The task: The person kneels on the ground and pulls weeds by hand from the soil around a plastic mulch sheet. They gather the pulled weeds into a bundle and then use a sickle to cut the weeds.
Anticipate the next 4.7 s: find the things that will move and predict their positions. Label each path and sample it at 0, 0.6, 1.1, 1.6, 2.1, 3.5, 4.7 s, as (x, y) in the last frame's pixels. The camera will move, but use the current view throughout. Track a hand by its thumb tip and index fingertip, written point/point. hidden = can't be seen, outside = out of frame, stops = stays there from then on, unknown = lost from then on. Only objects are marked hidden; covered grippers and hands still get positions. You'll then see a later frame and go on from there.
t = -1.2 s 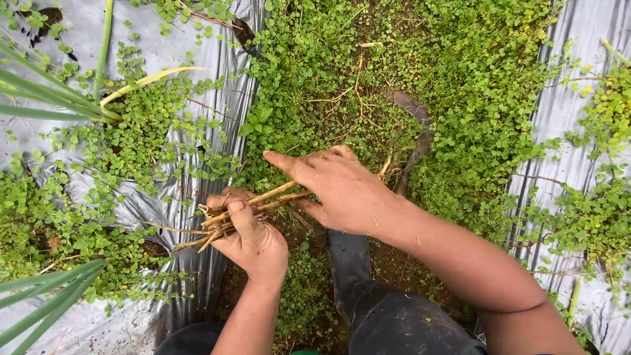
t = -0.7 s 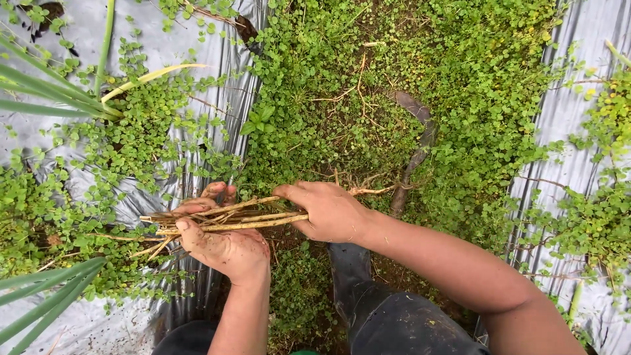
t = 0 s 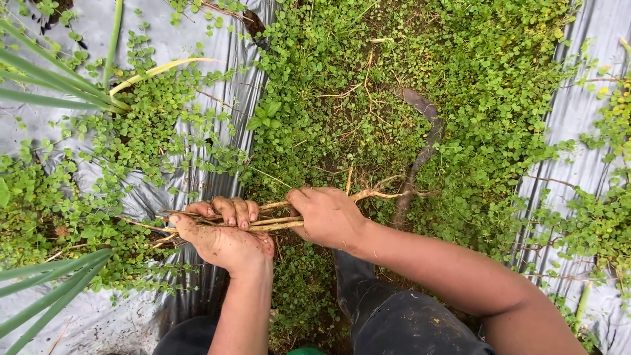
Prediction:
bundle of dry brown stalks with roots: (271, 217) (271, 219) (274, 220) (275, 242) (289, 259) (323, 247) (319, 231)
left hand: (182, 224)/(207, 218) (178, 219)/(210, 219) (183, 217)/(215, 220) (191, 227)/(226, 232) (214, 221)/(248, 234) (314, 230)/(296, 225) (323, 257)/(313, 250)
right hand: (288, 220)/(294, 203) (292, 213)/(294, 207) (295, 218)/(301, 214) (297, 237)/(304, 239) (311, 259)/(315, 256) (330, 254)/(328, 252) (331, 233)/(337, 235)

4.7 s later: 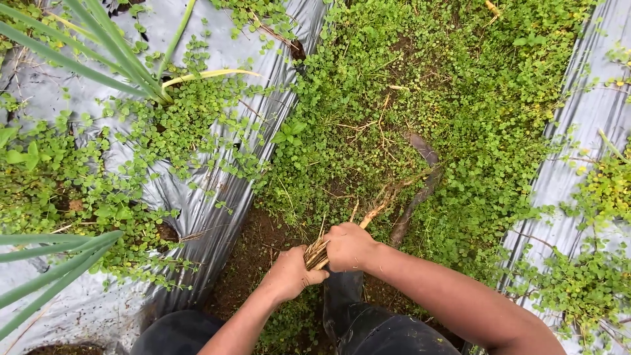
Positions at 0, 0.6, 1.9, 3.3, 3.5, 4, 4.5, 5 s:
bundle of dry brown stalks with roots: (321, 252) (323, 256) (317, 236) (312, 231) (315, 232) (317, 238) (338, 174) (314, 153)
left hand: (325, 278)/(315, 269) (328, 268)/(311, 281) (311, 230)/(302, 263) (299, 226)/(297, 259) (302, 229)/(301, 261) (315, 223)/(316, 254) (374, 180)/(362, 168) (345, 149)/(341, 157)
right hand: (330, 257)/(335, 259) (333, 261)/(329, 253) (318, 243)/(315, 211) (313, 239)/(319, 211) (315, 238)/(321, 214) (335, 216)/(329, 203) (368, 168)/(341, 147) (394, 173)/(387, 155)

